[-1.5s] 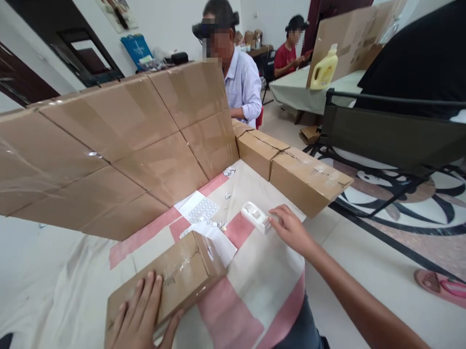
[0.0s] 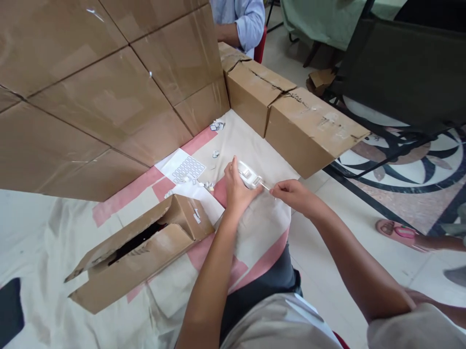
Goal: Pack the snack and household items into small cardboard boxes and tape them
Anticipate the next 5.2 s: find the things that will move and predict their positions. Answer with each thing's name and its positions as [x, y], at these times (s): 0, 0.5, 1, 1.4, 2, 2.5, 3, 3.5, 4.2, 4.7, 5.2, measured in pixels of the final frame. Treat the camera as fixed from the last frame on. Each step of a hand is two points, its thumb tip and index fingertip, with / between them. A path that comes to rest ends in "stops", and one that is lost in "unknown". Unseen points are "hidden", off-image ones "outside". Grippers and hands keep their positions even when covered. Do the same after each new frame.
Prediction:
small cardboard box with black scribble: [142, 250] [142, 250] [142, 250] [142, 250] [158, 250] [157, 241] [155, 246] [151, 250] [144, 266] [144, 276] [140, 271]
strip of clear tape: [266, 186] [269, 189] [221, 230] [169, 282] outside [122, 255] [118, 255] [118, 259] hidden hidden hidden
left hand: [261, 185]/[235, 155] [262, 184]/[235, 155] [211, 229]/[239, 216] [165, 285]/[187, 255] outside [121, 254]/[121, 245] [122, 256]/[102, 228] [115, 276]/[122, 248] [134, 300]/[99, 277] [136, 307]/[101, 285] [134, 303]/[104, 273]
right hand: [268, 191]/[284, 197] [271, 191]/[282, 196] [218, 253]/[238, 258] [170, 313]/[196, 316] [156, 285]/[128, 253] [155, 259]/[126, 249] [159, 253]/[132, 249] [161, 251]/[133, 250] [200, 177]/[193, 179] [197, 179]/[194, 182] [200, 171]/[193, 176]

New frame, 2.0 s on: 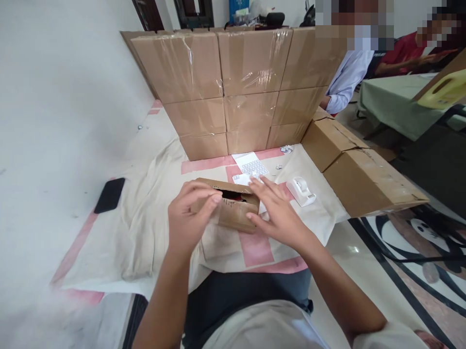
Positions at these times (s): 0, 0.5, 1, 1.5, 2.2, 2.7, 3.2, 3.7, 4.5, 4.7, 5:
small cardboard box with black scribble: [232, 205] [223, 202] [220, 204] [217, 205] [209, 212] [207, 218] [209, 212] [210, 210] [213, 207] stops
left hand: [218, 195]/[221, 197] [221, 192]/[222, 187] [218, 194]/[214, 173] [212, 202]/[218, 190] [213, 223]/[208, 196] [210, 229]/[206, 201] [214, 224]/[209, 196] [213, 221]/[210, 193] [210, 216]/[210, 190] [225, 199]/[234, 175] [266, 168]/[266, 166]
right hand: [250, 214]/[247, 187] [240, 205]/[228, 189] [242, 203]/[228, 192] [243, 203]/[228, 193] [265, 177]/[258, 177] [260, 178]/[257, 179] [267, 173]/[261, 174] [270, 174]/[262, 173] [273, 172]/[267, 170] [271, 169]/[264, 170] [271, 170]/[266, 162]

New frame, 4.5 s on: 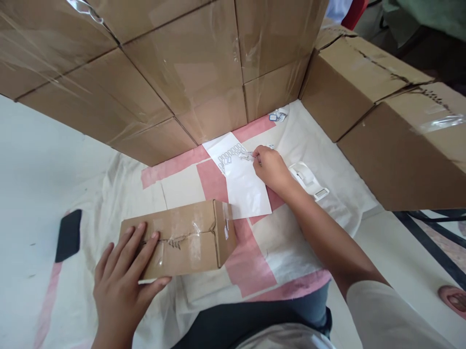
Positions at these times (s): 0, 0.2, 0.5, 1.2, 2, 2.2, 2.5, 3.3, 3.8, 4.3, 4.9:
small cardboard box with black scribble: [178, 239] [181, 240] [181, 240] [181, 240] [181, 240] [181, 240] [181, 240] [181, 240] [181, 240] [169, 252] [176, 246]
sheet of sticker labels: [227, 151] [228, 151] [239, 152] [247, 150] [251, 148] [246, 153] [246, 154] [239, 153] [235, 150] stops
small white sticker label: hidden hidden [249, 153] [257, 150] [264, 146] [271, 142] [274, 141] [233, 223] [226, 228] [220, 252] hidden
left hand: [167, 267]/[154, 232] [156, 275]/[156, 231] [245, 163]/[245, 156] [255, 163]/[247, 150] [256, 155]/[245, 159] [252, 158]/[249, 163] [246, 160]/[248, 163] [241, 169]/[230, 164] [236, 175]/[214, 171] unknown
right hand: [260, 160]/[252, 158] [256, 157]/[246, 160] [256, 159]/[246, 149] [265, 151]/[259, 144] [267, 147]/[266, 142] [273, 144]/[272, 139] [273, 142]/[274, 138] [235, 220]/[231, 218] [226, 229]/[231, 221] [219, 251]/[205, 224] [214, 274]/[209, 234]

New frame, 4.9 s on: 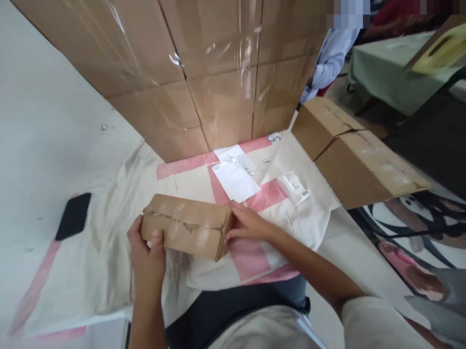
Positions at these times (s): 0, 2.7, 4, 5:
left hand: [157, 229]/[139, 218] [148, 163]/[153, 173] [166, 120]/[145, 117] unknown
right hand: [224, 240]/[219, 214] [285, 147]/[307, 158] unknown

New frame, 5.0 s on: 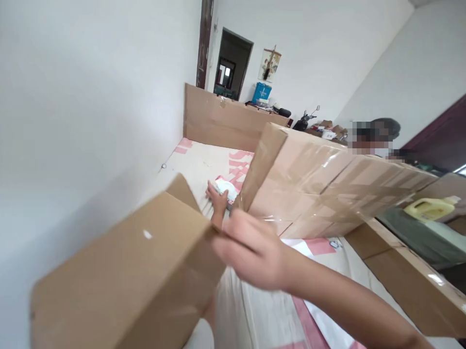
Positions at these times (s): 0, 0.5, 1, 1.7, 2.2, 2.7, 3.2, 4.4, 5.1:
small plain cardboard box: [131, 276] [364, 305] [351, 316] outside outside outside outside outside outside
right hand: [224, 239]/[219, 252] outside outside outside outside outside outside/[421, 343] outside outside

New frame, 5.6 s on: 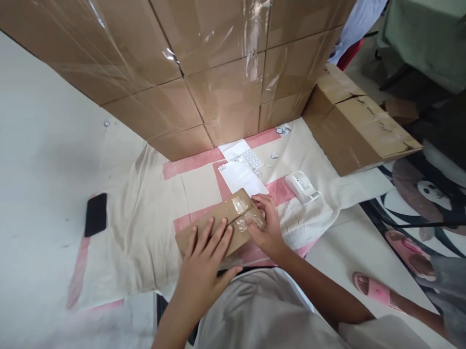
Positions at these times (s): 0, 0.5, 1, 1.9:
small plain cardboard box: [221, 228] [205, 240] stops
left hand: [230, 257]/[228, 226] [290, 291]/[314, 288] [312, 203]/[296, 172] [315, 201]/[300, 172]
right hand: [250, 220]/[253, 200] [319, 187]/[312, 192] [323, 190]/[338, 200] [329, 198]/[325, 209]

